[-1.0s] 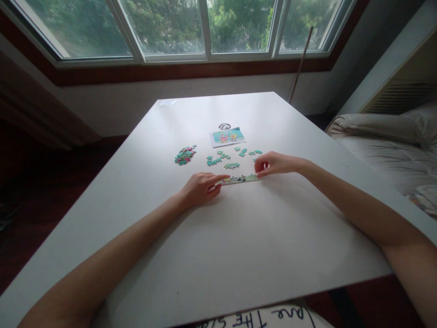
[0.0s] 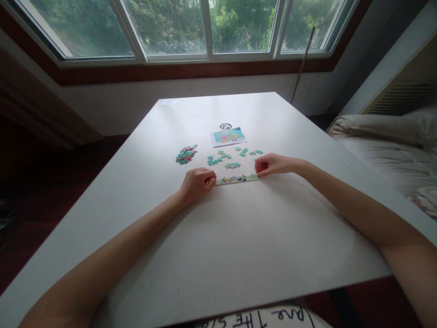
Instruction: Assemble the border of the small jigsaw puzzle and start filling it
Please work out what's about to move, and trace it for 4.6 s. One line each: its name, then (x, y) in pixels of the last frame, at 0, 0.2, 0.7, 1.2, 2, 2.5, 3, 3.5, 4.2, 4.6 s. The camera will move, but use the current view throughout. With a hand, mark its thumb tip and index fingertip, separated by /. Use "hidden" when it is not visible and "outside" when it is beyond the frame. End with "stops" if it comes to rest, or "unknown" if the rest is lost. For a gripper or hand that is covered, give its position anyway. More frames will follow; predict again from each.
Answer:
left hand: (210, 179)/(213, 184) (210, 179)/(213, 184) (211, 179)/(213, 184) (213, 181)/(221, 182) (214, 182)/(225, 181) (215, 182)/(225, 182) (216, 183)/(225, 182) (218, 183)/(230, 180) stops
right hand: (259, 177)/(261, 175) (260, 177)/(260, 175) (260, 177)/(260, 175) (255, 175)/(261, 174) (251, 176)/(261, 173) (250, 176)/(260, 173) (250, 176)/(256, 172) (246, 178)/(254, 175) stops

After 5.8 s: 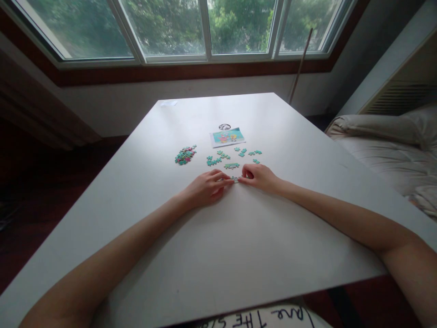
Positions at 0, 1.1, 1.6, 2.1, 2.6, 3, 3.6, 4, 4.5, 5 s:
left hand: (222, 188)/(235, 184) (223, 187)/(235, 184) (223, 189)/(235, 186) (223, 190)/(237, 184) (214, 178)/(220, 173) (215, 178)/(222, 175) stops
right hand: (239, 180)/(246, 179) (240, 180)/(246, 179) (240, 181)/(246, 180) (240, 178)/(248, 180) (241, 171)/(237, 168) (239, 175)/(234, 170) (237, 179)/(233, 174) stops

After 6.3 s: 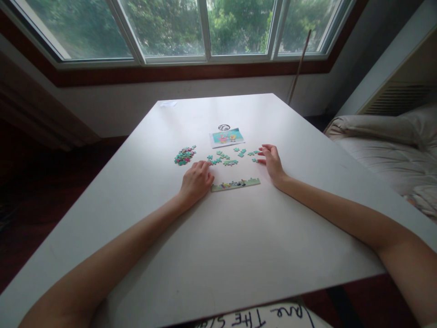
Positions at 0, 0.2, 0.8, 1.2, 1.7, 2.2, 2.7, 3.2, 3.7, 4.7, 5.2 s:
teal puzzle piece: (251, 154) (251, 154) (250, 155) (247, 158) (246, 160) (234, 169) (233, 170) (230, 172) hidden hidden hidden
left hand: (209, 173)/(212, 167) (209, 173)/(212, 166) (210, 174)/(211, 166) (209, 174)/(212, 166) (210, 174)/(212, 165) (217, 182)/(228, 175) (226, 188)/(237, 173) (225, 186)/(234, 174) (214, 172)/(213, 177) (212, 174)/(214, 173) (207, 172)/(212, 167)
right hand: (263, 148)/(263, 147) (257, 153)/(258, 149) (246, 163)/(246, 157) (250, 163)/(248, 158) (247, 168)/(244, 163) (240, 179)/(233, 174) (243, 172)/(238, 170) (243, 172)/(239, 173) (243, 172)/(240, 176) (245, 166)/(240, 157) (247, 164)/(244, 156)

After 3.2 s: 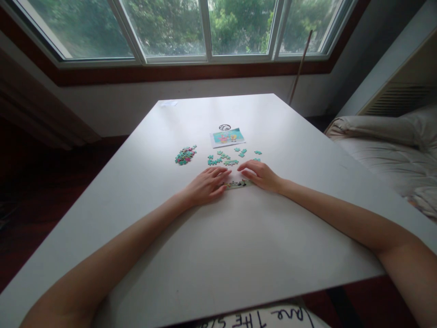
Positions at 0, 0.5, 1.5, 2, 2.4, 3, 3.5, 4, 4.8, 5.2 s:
left hand: (225, 187)/(233, 174) (214, 172)/(213, 177) (212, 174)/(214, 173) (207, 172)/(211, 168) (209, 173)/(213, 170) stops
right hand: (242, 172)/(239, 173) (242, 172)/(240, 176) (245, 167)/(240, 157) (247, 165)/(244, 157) (247, 166)/(245, 164) (249, 161)/(246, 163) (247, 166)/(243, 164) (249, 163)/(246, 160) (250, 165)/(246, 163) (252, 164)/(248, 163)

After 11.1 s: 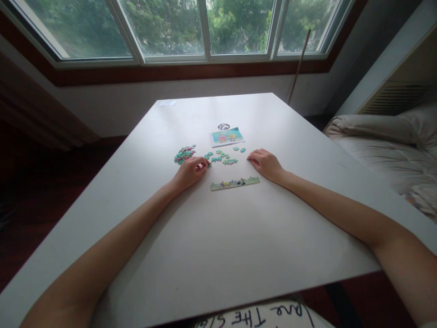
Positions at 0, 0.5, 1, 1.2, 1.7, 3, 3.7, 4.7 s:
right hand: (252, 160)/(247, 161) (252, 160)/(247, 161) (252, 160)/(247, 161) (252, 160)/(247, 161) (252, 160)/(248, 161) (265, 151)/(261, 148) (259, 155)/(254, 150) (259, 157)/(254, 154)

